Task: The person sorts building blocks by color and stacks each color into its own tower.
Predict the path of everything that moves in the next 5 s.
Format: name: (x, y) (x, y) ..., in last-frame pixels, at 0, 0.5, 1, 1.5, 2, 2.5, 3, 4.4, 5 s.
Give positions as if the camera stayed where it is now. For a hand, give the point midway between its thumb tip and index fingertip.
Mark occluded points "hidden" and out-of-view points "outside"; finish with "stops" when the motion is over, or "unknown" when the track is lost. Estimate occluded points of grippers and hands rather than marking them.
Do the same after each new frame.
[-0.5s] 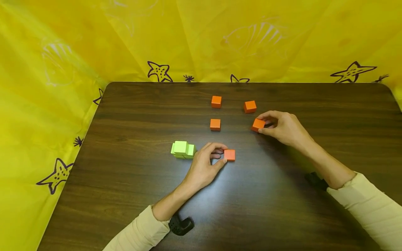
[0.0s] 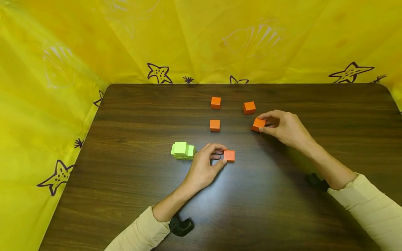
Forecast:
orange cube: (259, 125) (259, 124) (257, 133) (254, 140) (250, 149) (246, 154) (243, 156) stops
right hand: (258, 124) (259, 123) (257, 132) (255, 140) (250, 150) (245, 155) (243, 158) (238, 157) (238, 148)

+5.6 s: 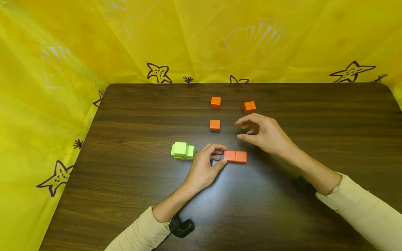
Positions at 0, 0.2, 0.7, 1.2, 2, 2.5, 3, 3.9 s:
orange cube: (215, 125) (215, 125) (215, 125) (215, 125) (215, 125) (215, 126) (220, 125) (230, 129)
right hand: (236, 131) (234, 128) (229, 124) (221, 122) (216, 125) (216, 126) (221, 125) (231, 129)

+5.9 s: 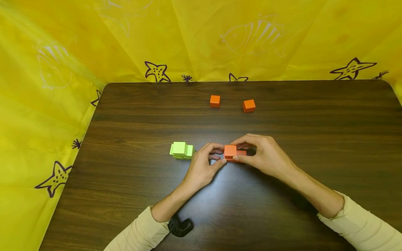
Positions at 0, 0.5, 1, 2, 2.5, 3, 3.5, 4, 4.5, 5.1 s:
right hand: (230, 154) (230, 155) (231, 155) (237, 142) (245, 125) (250, 110) (250, 104) (249, 101) (248, 103) (246, 105)

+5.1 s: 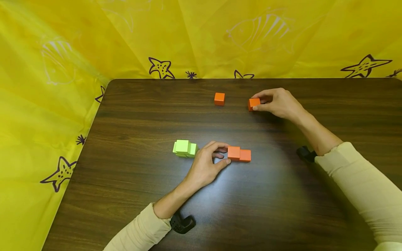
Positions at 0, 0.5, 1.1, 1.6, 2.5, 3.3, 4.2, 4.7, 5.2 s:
orange cube: (254, 104) (255, 104) (259, 102) (261, 106) (258, 125) (253, 143) (248, 152) stops
right hand: (252, 103) (252, 101) (256, 99) (259, 104) (256, 125) (250, 143) (245, 152) stops

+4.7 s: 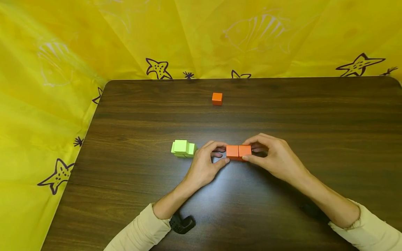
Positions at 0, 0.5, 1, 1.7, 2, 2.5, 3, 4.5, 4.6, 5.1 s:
right hand: (242, 153) (241, 153) (241, 148) (240, 133) (238, 120) (234, 106) (228, 99) (215, 96) stops

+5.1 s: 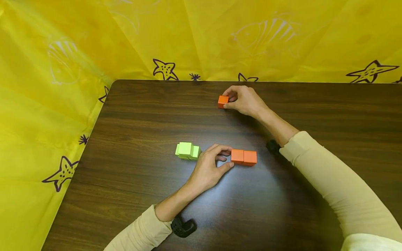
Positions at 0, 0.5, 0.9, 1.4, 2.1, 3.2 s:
orange cube: (223, 102) (226, 105) (230, 110) (236, 110) (248, 122) (248, 148)
right hand: (222, 101) (225, 104) (229, 109) (235, 109) (248, 122) (249, 150)

